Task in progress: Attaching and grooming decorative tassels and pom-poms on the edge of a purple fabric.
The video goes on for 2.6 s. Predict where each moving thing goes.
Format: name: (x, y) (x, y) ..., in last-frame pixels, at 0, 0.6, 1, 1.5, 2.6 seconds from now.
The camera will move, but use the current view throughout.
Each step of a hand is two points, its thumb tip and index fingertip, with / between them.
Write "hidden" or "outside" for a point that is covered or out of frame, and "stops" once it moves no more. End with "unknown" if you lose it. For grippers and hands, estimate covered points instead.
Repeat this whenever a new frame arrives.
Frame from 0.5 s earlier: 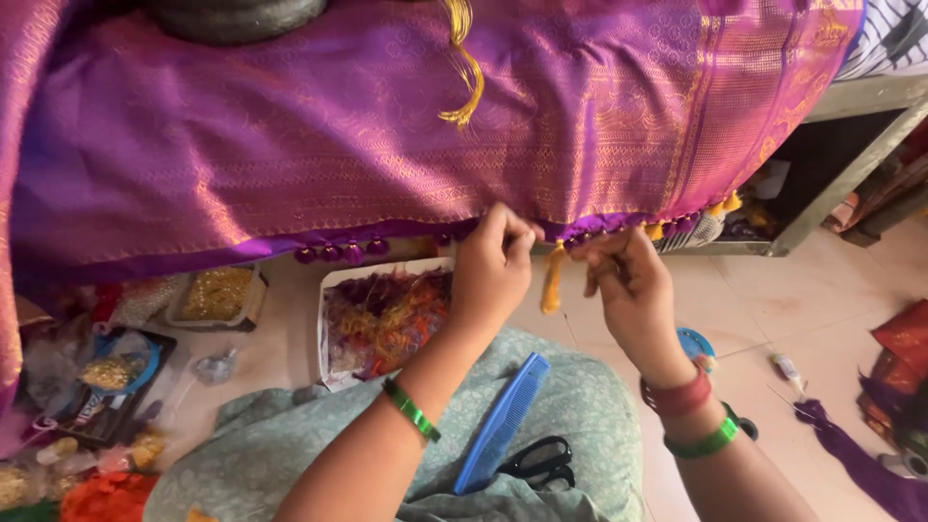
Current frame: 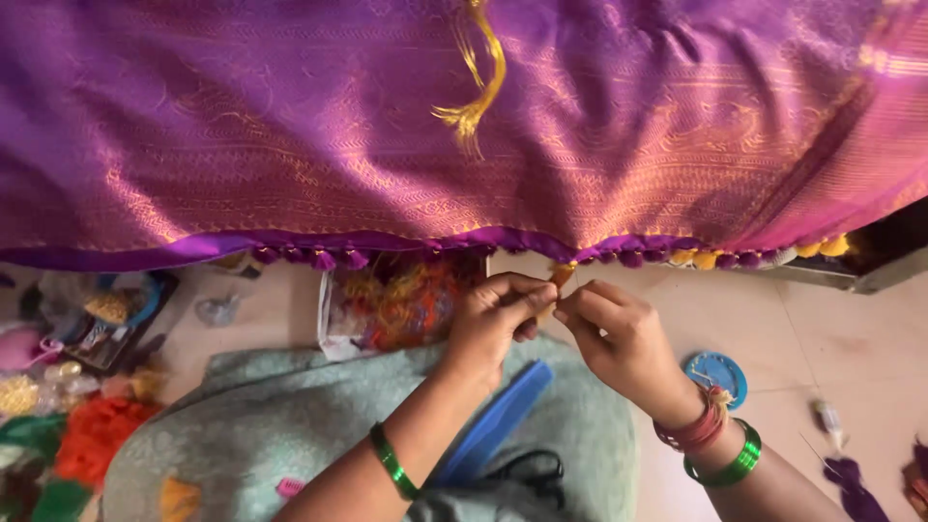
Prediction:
black-handled scissors: (525, 473) (525, 473) (545, 467) (556, 501) (619, 509)
white tray of colorful thread scraps: (399, 302) (399, 302) (399, 302) (419, 319) (473, 281)
long yellow-orange tassel: (560, 278) (506, 278) (514, 257) stops
left hand: (549, 294)/(549, 290) (506, 281)/(504, 283) (413, 314)/(406, 307) (372, 401)/(354, 388) (408, 390)/(402, 396)
right hand: (565, 314)/(563, 310) (569, 430)/(558, 423) (583, 507)/(562, 493) (599, 490)/(575, 472) (666, 504)/(631, 459)

